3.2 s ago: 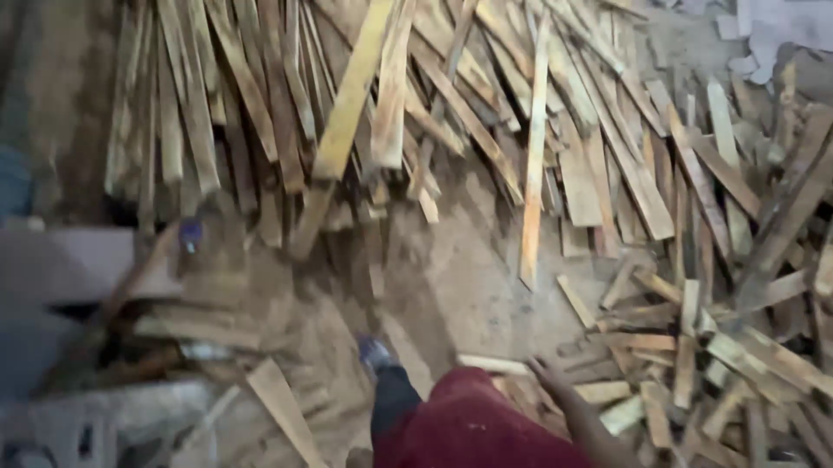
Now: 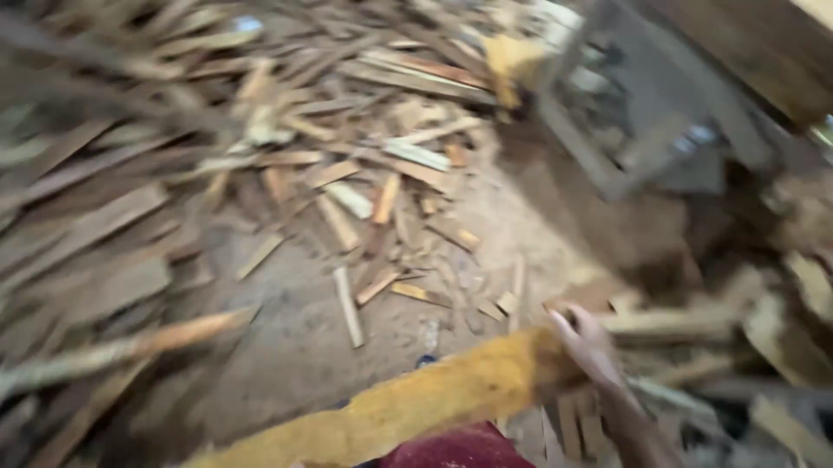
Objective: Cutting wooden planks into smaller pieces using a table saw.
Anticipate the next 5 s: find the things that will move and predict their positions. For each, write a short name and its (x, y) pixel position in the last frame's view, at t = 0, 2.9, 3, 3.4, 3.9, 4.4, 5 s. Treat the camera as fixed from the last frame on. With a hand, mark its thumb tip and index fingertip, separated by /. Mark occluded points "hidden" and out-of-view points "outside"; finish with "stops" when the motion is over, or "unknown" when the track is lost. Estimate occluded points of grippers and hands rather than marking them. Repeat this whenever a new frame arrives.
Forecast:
long yellow-orange wooden plank: (391, 409) hidden hidden outside outside outside outside
left hand: (313, 450)/(338, 432) outside outside outside outside outside outside

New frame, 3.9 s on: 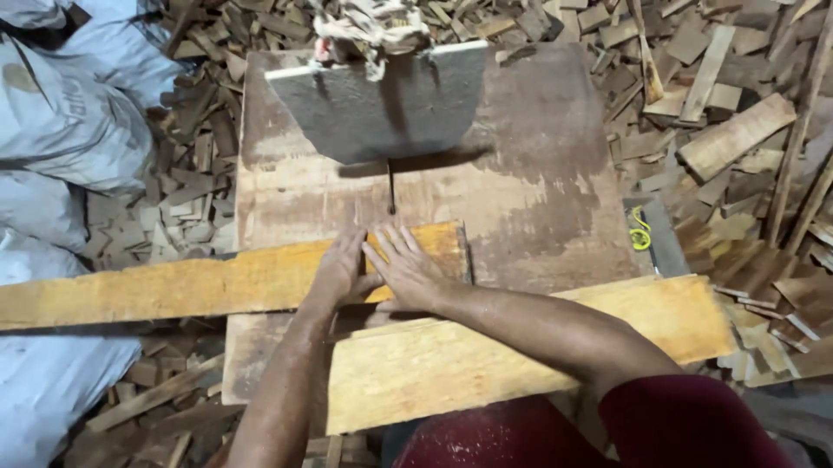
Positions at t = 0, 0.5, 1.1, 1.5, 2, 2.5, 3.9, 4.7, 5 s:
long yellow-orange wooden plank: (221, 283) (206, 278) (226, 272) (234, 258) (247, 232) (235, 200) (316, 272) (369, 263) (383, 255)
short pale yellow wooden board: (527, 358) (527, 358) (527, 358) (527, 358) (527, 358) (527, 358) (527, 358) (542, 343) (520, 352)
left hand: (383, 280)/(361, 227) (138, 312)/(162, 296) (139, 266)/(160, 244) (132, 257)/(154, 236) (135, 230)/(156, 210) (143, 200)/(165, 185) (258, 353)/(243, 332) (342, 370)/(299, 366) (328, 382)/(301, 390)
right hand: (381, 309)/(367, 241) (340, 293)/(336, 234) (310, 262)/(321, 210) (314, 255)/(320, 199) (311, 223)/(316, 168) (318, 205)/(322, 148) (546, 254)/(497, 238) (639, 257)/(638, 230) (710, 269)/(701, 265)

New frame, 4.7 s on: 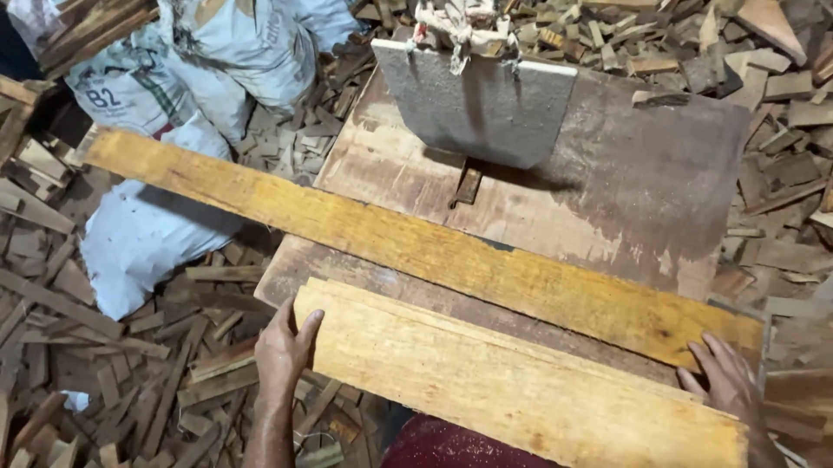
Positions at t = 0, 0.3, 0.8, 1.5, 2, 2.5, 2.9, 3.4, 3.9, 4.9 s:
long yellow-orange wooden plank: (397, 243) (411, 242) (411, 242) (347, 224) (348, 225) (353, 221) (355, 224) (351, 227) stops
short pale yellow wooden board: (508, 393) (489, 392) (532, 344) (574, 300) (581, 299) (570, 293) (570, 301) (572, 303) (580, 301) (583, 297)
left hand: (321, 314)/(295, 294) (310, 319)/(292, 314) (334, 268)/(322, 262) (413, 250)/(407, 259) (418, 247)/(406, 243) (403, 267)/(412, 228) (409, 248)/(413, 227) (409, 253)/(412, 234) (406, 254)/(414, 226) (407, 254)/(416, 225)
right hand: (684, 374)/(698, 345) (767, 432)/(763, 424) (750, 421)/(772, 423) (734, 354)/(755, 357) (724, 360)/(753, 356) (749, 363)/(731, 360) (707, 382)/(751, 354) (709, 376)/(744, 340) (699, 376)/(740, 340) (715, 328)/(762, 328)

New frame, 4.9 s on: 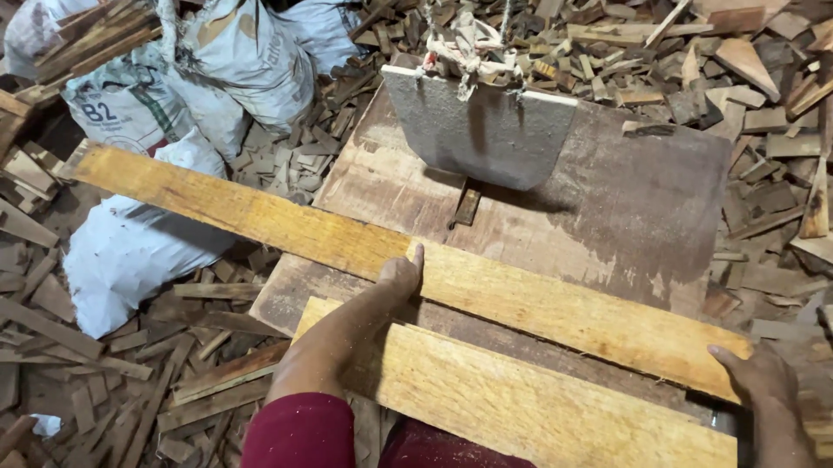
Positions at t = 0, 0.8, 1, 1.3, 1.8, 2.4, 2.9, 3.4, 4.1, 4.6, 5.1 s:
long yellow-orange wooden plank: (351, 247) (350, 243) (346, 245) (370, 245) (420, 252) hidden hidden (723, 406) (577, 318) (563, 311) (549, 304)
short pale yellow wooden board: (579, 316) (581, 320) (563, 316) (555, 310) (572, 313) (590, 325) (641, 350) (546, 302) (645, 358) (658, 361) (645, 349)
left hand: (407, 272)/(416, 243) (407, 274)/(420, 244) (407, 277)/(410, 254) (416, 277)/(417, 244) (407, 292)/(410, 237) (455, 313)/(468, 260) (593, 376)/(610, 315) (529, 283)/(529, 268) (574, 367)/(604, 313) (599, 382)/(620, 320) (579, 371)/(597, 307)
right hand: (708, 347)/(753, 347) (718, 344)/(747, 365) (712, 347)/(734, 353) (733, 350)/(738, 354) (742, 405)/(731, 403) (733, 401)/(744, 404) (728, 417)/(746, 410) (774, 441)/(773, 419) (745, 433)/(781, 431) (749, 430)/(776, 428) (752, 427)/(767, 422)

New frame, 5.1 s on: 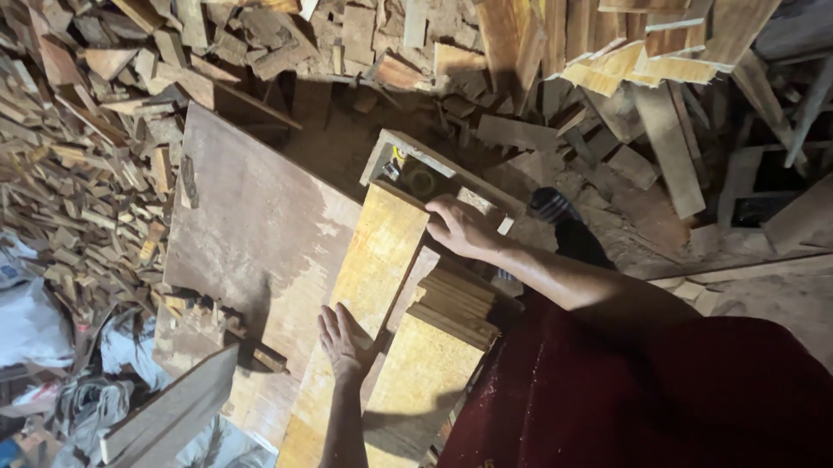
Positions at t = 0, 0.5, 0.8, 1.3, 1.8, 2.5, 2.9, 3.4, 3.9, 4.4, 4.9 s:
long yellow-orange wooden plank: (273, 465) outside outside outside (301, 456) outside outside (284, 457) (284, 446) (279, 440) (274, 431)
short pale yellow wooden board: (354, 312) (348, 315) (348, 327) (391, 258) (389, 258) (314, 406) (317, 385) (309, 359) (305, 356) (297, 353) (287, 353)
left hand: (390, 336)/(335, 307) (389, 331)/(336, 306) (385, 366)/(340, 332) outside/(304, 464) (345, 455)/(306, 448) outside/(280, 455) outside/(283, 447) (315, 452)/(278, 433) (311, 448)/(275, 426) (306, 443)/(271, 421) (299, 434)/(266, 413)
right hand: (430, 227)/(429, 207) (388, 228)/(389, 190) (394, 228)/(389, 182) (414, 196)/(430, 170) (407, 205)/(438, 171) (340, 431)/(290, 401) (352, 413)/(299, 386) (343, 384)/(292, 367) (341, 383)/(288, 361) (333, 377)/(281, 357) (323, 373)/(272, 355)

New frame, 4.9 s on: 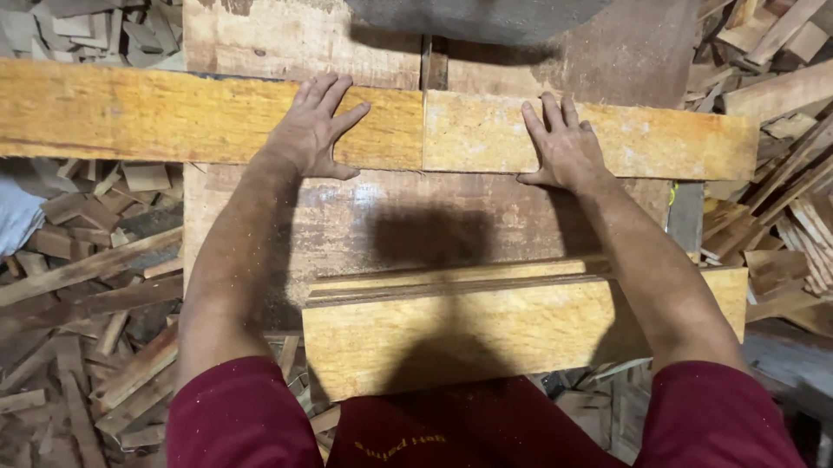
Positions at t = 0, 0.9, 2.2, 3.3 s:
long yellow-orange wooden plank: (325, 125) (299, 86) (196, 52) (189, 85)
short pale yellow wooden board: (590, 139) (579, 110) (588, 79) (625, 213)
left hand: (354, 174)/(365, 103) (351, 144)/(364, 69) (352, 103)/(351, 23) (316, 165)/(301, 106)
right hand: (522, 185)/(527, 104) (519, 163)/(527, 77) (521, 110)/(537, 29) (609, 218)/(611, 173)

